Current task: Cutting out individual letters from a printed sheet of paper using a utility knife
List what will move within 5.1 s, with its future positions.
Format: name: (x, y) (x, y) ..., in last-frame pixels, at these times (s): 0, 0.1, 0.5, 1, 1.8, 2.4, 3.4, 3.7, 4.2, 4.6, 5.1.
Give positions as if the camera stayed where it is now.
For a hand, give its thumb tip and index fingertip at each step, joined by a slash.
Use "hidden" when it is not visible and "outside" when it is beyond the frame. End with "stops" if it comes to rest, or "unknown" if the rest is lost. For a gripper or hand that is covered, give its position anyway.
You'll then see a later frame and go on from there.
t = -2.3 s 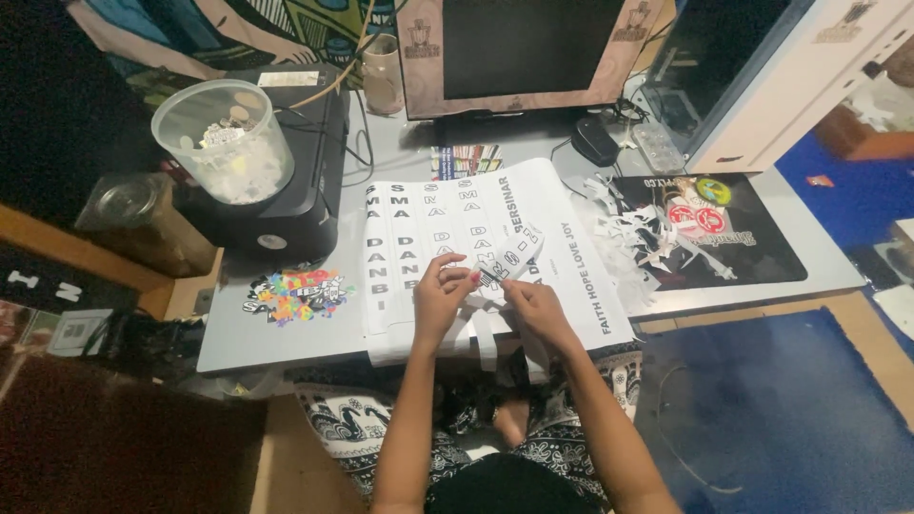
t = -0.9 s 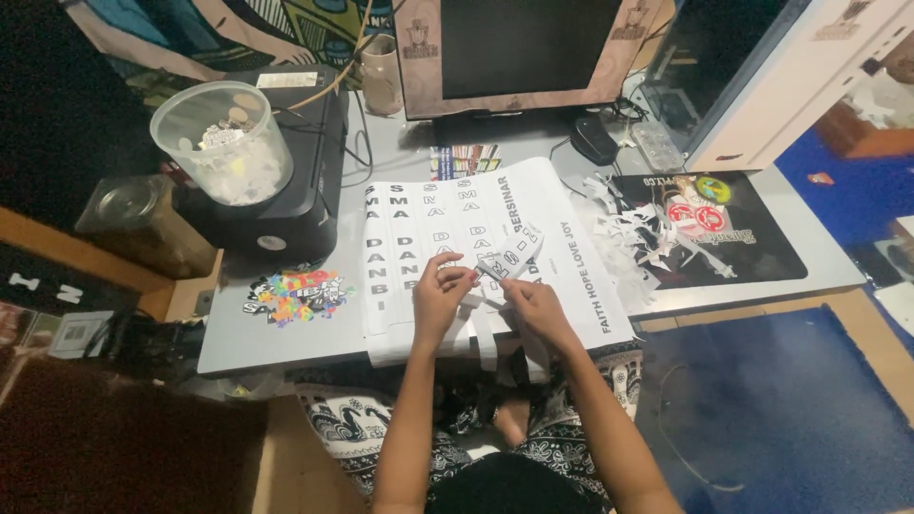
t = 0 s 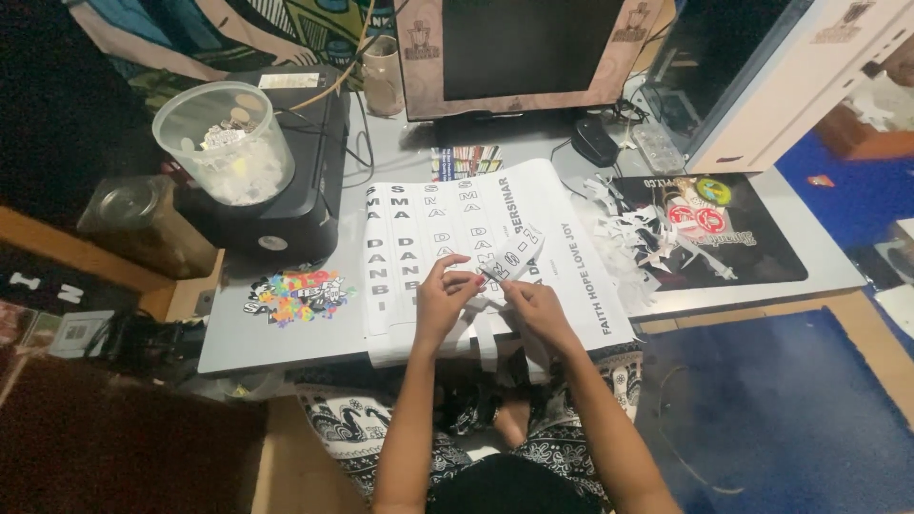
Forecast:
left hand: (482, 282)/(467, 261) (483, 282)/(468, 263) (473, 277)/(473, 266) (475, 274)/(471, 269) (478, 278)/(472, 273) (481, 284)/(477, 275) (485, 287)/(479, 281) (490, 289)/(482, 285) stops

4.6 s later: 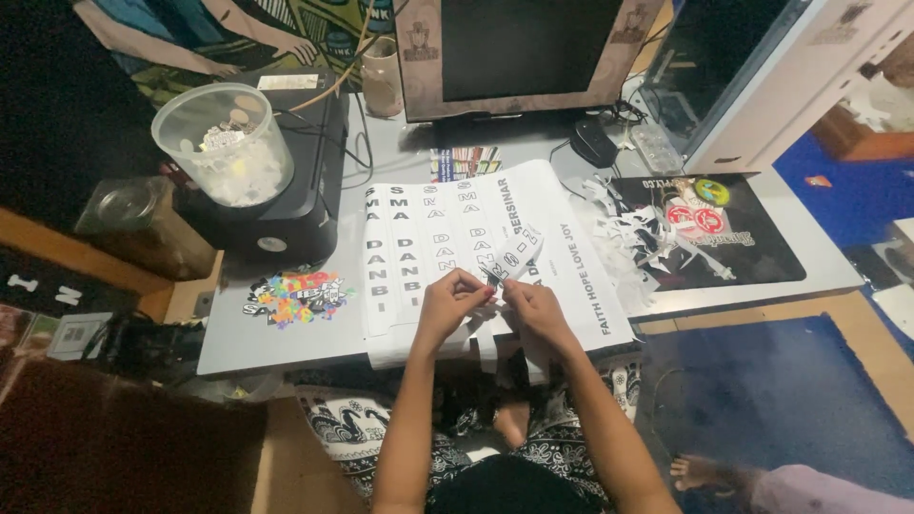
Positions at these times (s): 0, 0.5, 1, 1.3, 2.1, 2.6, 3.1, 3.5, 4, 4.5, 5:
small dark-bladed cutter: (497, 280) (498, 281) (508, 271) (504, 274) (543, 262) (543, 262) (511, 285) (568, 263) (600, 271) (582, 273) (504, 285)
paper strip with outlined letters: (511, 258) (511, 258) (514, 260) (514, 260) (514, 260) (512, 265) (492, 241) (532, 267) (535, 269) (503, 236) (491, 233)
small cut-out paper letter: hidden (494, 289) (460, 270) (334, 281) hidden hidden hidden hidden hidden hidden hidden
left hand: (491, 291)/(483, 287) (492, 292)/(483, 287) (456, 272)/(456, 265) (332, 288)/(327, 280) (466, 291)/(451, 284) (504, 271)/(499, 265) (475, 258)/(466, 248) (515, 284)/(507, 271) (505, 282)/(506, 271) (475, 262)/(469, 249) (474, 260)/(464, 249)
right hand: (507, 284)/(512, 314) (507, 281)/(513, 311) (519, 270)/(518, 303) (516, 272)/(514, 306) (568, 259)/(525, 284) (527, 268)/(524, 279) (500, 298)/(508, 297) (532, 267)/(550, 283) (562, 260)/(580, 274) (557, 271)/(553, 277) (500, 299)/(509, 280)

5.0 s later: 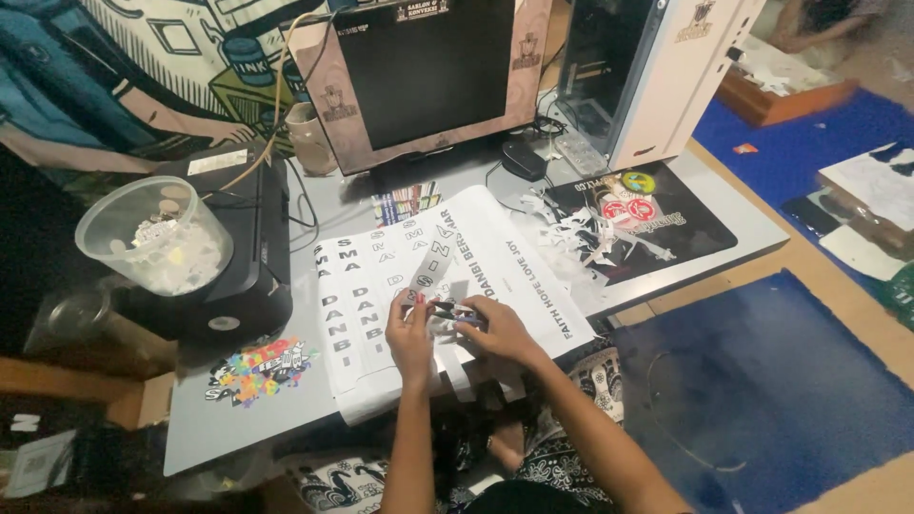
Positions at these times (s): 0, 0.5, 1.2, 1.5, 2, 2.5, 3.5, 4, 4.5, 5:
paper strip with outlined letters: (431, 267) (412, 266) (450, 273) (451, 273) (452, 272) (450, 271) (459, 275) stops
left hand: (421, 296)/(412, 286) (406, 299)/(401, 292) (438, 298)/(433, 295) (441, 299)/(437, 297) (441, 299)/(438, 295) (442, 298)/(438, 296) (443, 300)/(449, 301) (443, 300)/(447, 298) (457, 312)/(457, 302) (456, 308)/(450, 296)
right hand: (456, 327)/(462, 307) (456, 317)/(461, 315) (466, 306)/(467, 326) (470, 303)/(472, 329) (470, 302)/(468, 324) (472, 304)/(470, 323) (468, 303)/(479, 330) (469, 299)/(477, 326) (457, 319)/(467, 319) (464, 315)/(463, 309)

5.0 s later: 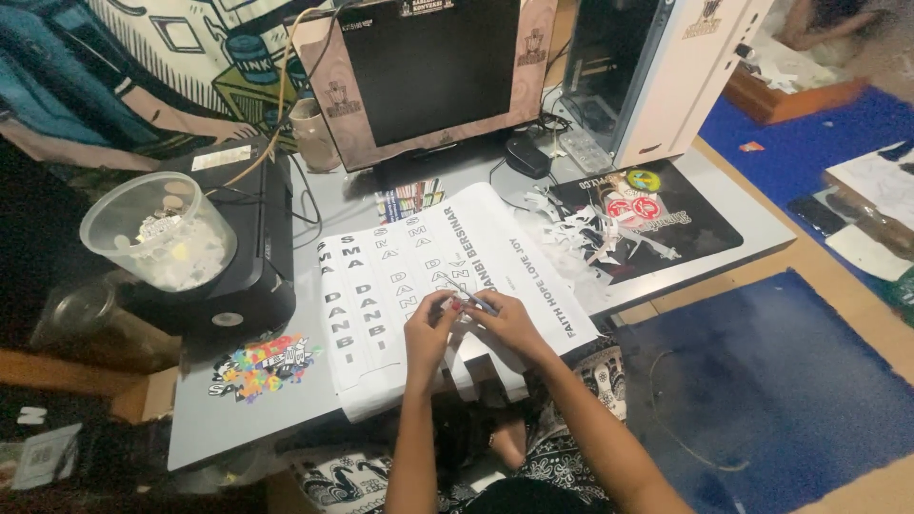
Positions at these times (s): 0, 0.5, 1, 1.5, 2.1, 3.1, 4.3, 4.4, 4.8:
right hand: (466, 313)/(466, 307) (469, 315)/(466, 308) (469, 317)/(464, 308) (471, 307)/(467, 303) (466, 308)/(465, 303) (470, 305)/(467, 301) (477, 288)/(476, 298) (476, 290)/(475, 300) (472, 296)/(474, 308)

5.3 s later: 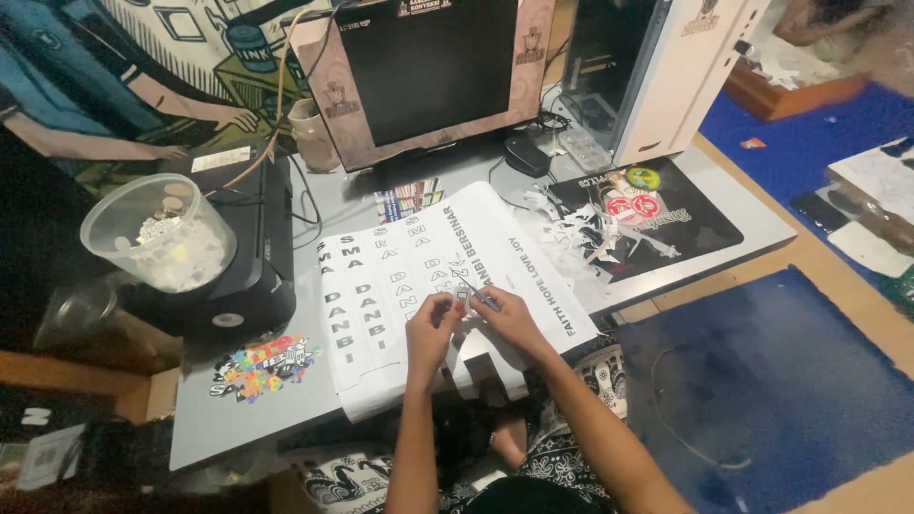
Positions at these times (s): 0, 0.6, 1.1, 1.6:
small cut-out paper letter: (463, 298) (453, 298) (459, 296) (438, 297)
left hand: (465, 304)/(460, 302) (468, 307)/(463, 311) (464, 305)/(462, 313) (435, 296)/(427, 292)

